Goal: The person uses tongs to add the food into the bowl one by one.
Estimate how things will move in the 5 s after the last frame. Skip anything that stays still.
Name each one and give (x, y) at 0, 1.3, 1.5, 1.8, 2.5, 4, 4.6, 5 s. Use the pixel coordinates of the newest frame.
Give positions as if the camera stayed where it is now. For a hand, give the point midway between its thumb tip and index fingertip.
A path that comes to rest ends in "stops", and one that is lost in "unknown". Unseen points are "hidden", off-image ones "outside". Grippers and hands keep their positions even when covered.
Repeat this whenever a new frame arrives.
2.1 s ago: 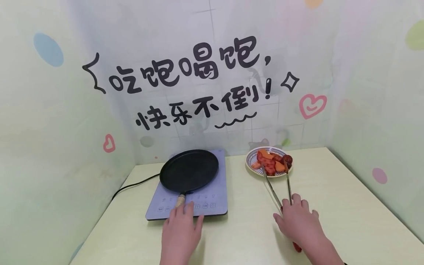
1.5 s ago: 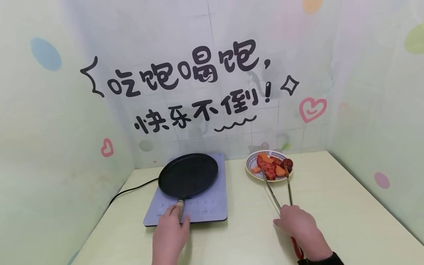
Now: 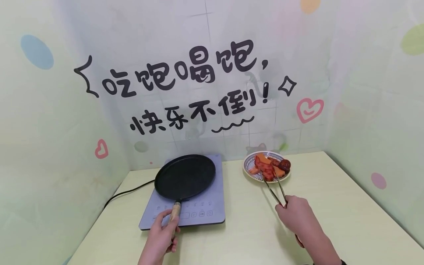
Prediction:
metal tongs with red handle: (280, 198) (278, 196) (278, 196) (279, 194) (280, 189) (225, 184) (204, 175) (203, 175)
long red chicken wing: (266, 169) (264, 169) (264, 170) (264, 169) (262, 170) (196, 164) (188, 160) (187, 161)
right hand: (276, 209) (272, 211) (273, 210) (274, 208) (272, 203) (217, 189) (196, 174) (195, 174)

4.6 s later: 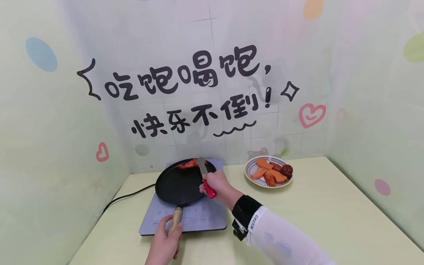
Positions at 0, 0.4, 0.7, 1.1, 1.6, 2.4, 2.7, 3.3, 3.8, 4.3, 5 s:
metal tongs with red handle: (206, 179) (205, 179) (206, 175) (219, 174) (254, 156) (295, 158) (291, 160) (280, 172) (279, 173) (278, 173) (284, 166)
right hand: (198, 178) (197, 178) (199, 175) (211, 175) (244, 161) (295, 172) (292, 173) (285, 181) (282, 183) (280, 184) (284, 178)

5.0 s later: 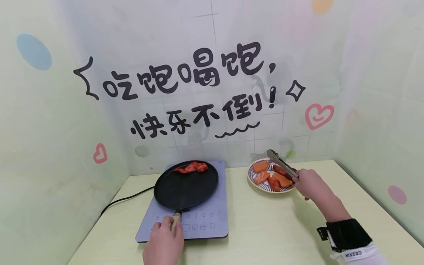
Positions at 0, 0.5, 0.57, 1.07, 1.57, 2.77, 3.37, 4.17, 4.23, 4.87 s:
metal tongs with red handle: (289, 170) (279, 180) (279, 180) (277, 181) (278, 177) (272, 180) (285, 176) (291, 174) (291, 174) (255, 188)
orange meat slice: (261, 166) (261, 166) (261, 166) (261, 166) (259, 167) (260, 168) (271, 165) (261, 159) (259, 157) (215, 167)
right hand: (289, 183) (282, 190) (282, 190) (281, 193) (277, 186) (273, 196) (290, 190) (289, 183) (288, 182) (252, 197)

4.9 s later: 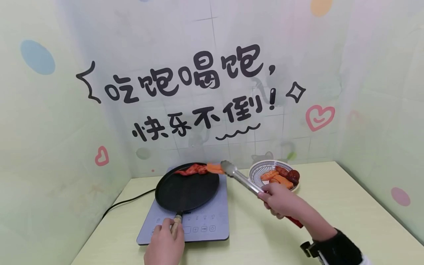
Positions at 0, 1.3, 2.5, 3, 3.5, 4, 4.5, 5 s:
metal tongs with red handle: (255, 189) (234, 211) (304, 164) (325, 180) (326, 182) stops
orange meat slice: (215, 169) (190, 198) (194, 197) stops
right hand: (253, 198) (232, 219) (300, 175) (323, 187) (326, 190) stops

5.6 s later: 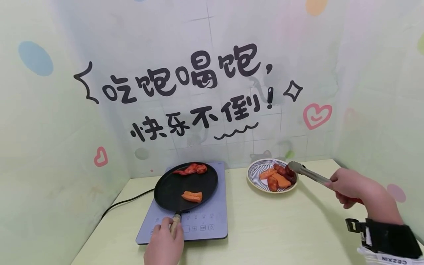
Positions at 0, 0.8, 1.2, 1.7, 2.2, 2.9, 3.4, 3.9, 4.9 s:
metal tongs with red handle: (322, 180) (296, 170) (275, 172) (244, 184) (235, 195) (234, 196) (234, 198) (239, 189) (288, 159)
dark red meatball: (290, 172) (254, 154) (229, 154) (209, 164) (206, 184) stops
right hand: (321, 189) (293, 180) (273, 184) (243, 192) (239, 203) (239, 204) (238, 205) (243, 196) (287, 171)

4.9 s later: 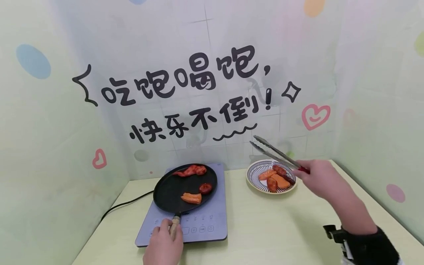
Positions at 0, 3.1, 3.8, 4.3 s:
metal tongs with red handle: (287, 160) (307, 187) (307, 188) (305, 181)
flat orange meat piece: (282, 182) (282, 181) (281, 179) (276, 169)
right hand: (286, 172) (310, 193) (310, 194) (308, 189)

